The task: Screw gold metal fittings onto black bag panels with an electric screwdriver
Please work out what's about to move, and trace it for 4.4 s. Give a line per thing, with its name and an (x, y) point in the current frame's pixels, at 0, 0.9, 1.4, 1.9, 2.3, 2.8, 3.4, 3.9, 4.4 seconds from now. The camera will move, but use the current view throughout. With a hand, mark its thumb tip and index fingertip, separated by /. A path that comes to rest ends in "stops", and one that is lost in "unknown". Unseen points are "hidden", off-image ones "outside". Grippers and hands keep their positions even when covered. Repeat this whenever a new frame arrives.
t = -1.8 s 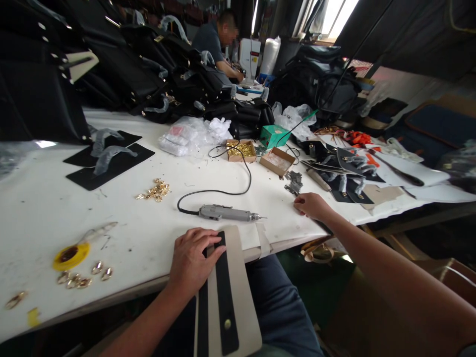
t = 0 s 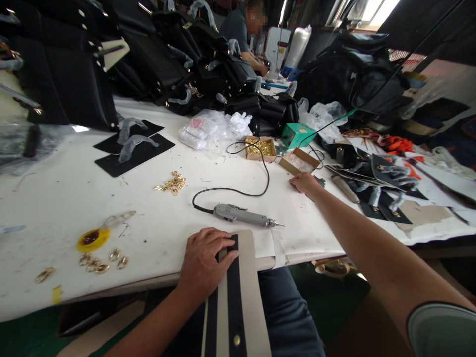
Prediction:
black bag panel with beige backing and wrapped handle: (237, 299) (236, 300) (238, 303) (241, 307) (240, 311) (239, 315) (238, 311) (241, 307) (241, 304)
grey electric screwdriver: (243, 216) (243, 216) (243, 216) (243, 216) (243, 216) (243, 216) (243, 216) (244, 219) (256, 197)
left hand: (233, 251)/(234, 246) (233, 252)/(234, 247) (235, 253)/(235, 247) (238, 255)/(234, 245) stops
right hand: (290, 183)/(292, 187) (288, 184)/(288, 185) (289, 181)/(290, 184) (240, 252)/(242, 254) (235, 251)/(237, 254) (233, 251)/(237, 254) (233, 250)/(239, 249) (242, 234)/(244, 230) (254, 209)/(251, 210)

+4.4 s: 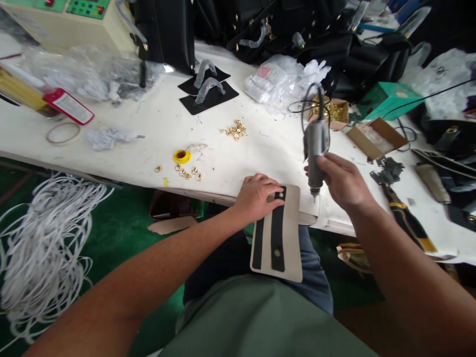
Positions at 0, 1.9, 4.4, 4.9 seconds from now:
black bag panel with beige backing and wrapped handle: (277, 233) (277, 237) (279, 211) (277, 232)
grey electric screwdriver: (316, 154) hidden (318, 183) (318, 183)

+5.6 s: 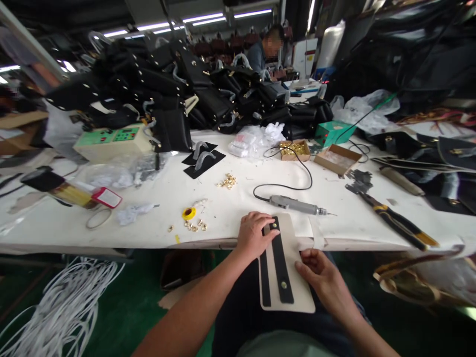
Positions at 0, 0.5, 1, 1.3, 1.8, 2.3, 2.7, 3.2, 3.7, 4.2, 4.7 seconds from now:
black bag panel with beige backing and wrapped handle: (283, 262) (278, 256) (263, 252) (272, 252) (273, 246) (266, 243) (268, 241) (273, 248) (278, 253) (284, 247) (283, 263)
left hand: (278, 232)/(277, 223) (276, 262)/(267, 237) (249, 240)/(254, 236) (265, 237)/(268, 234) (272, 245)/(275, 247) (273, 252)/(277, 260) (286, 259)/(279, 256) (279, 252)/(277, 260) (282, 255)/(280, 269) (290, 264)/(288, 260) (273, 245)/(278, 242)
right hand: (298, 262)/(303, 258) (294, 280)/(295, 274) (289, 296)/(287, 292) (289, 269)/(288, 266) (293, 269)/(291, 263) (285, 271)/(288, 267) (285, 268)/(291, 269) (288, 271)/(286, 273) (292, 280)/(286, 283) (305, 248)/(306, 241) (308, 250)/(310, 238)

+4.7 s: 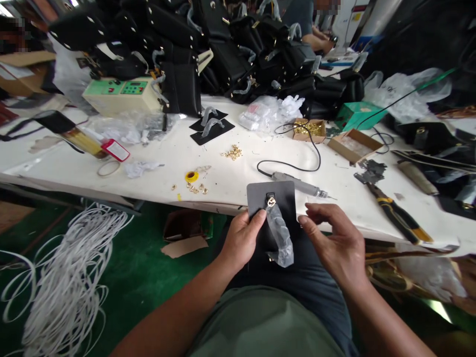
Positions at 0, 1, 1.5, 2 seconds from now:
black bag panel with beige backing and wrapped handle: (272, 228) (274, 217) (275, 237) (273, 239)
left hand: (265, 211)/(271, 211) (272, 222)/(281, 219) (269, 218)/(275, 222) (270, 214)/(275, 216)
right hand: (298, 220)/(303, 210) (282, 211)/(278, 205) (283, 211)/(276, 206) (288, 217)/(279, 206)

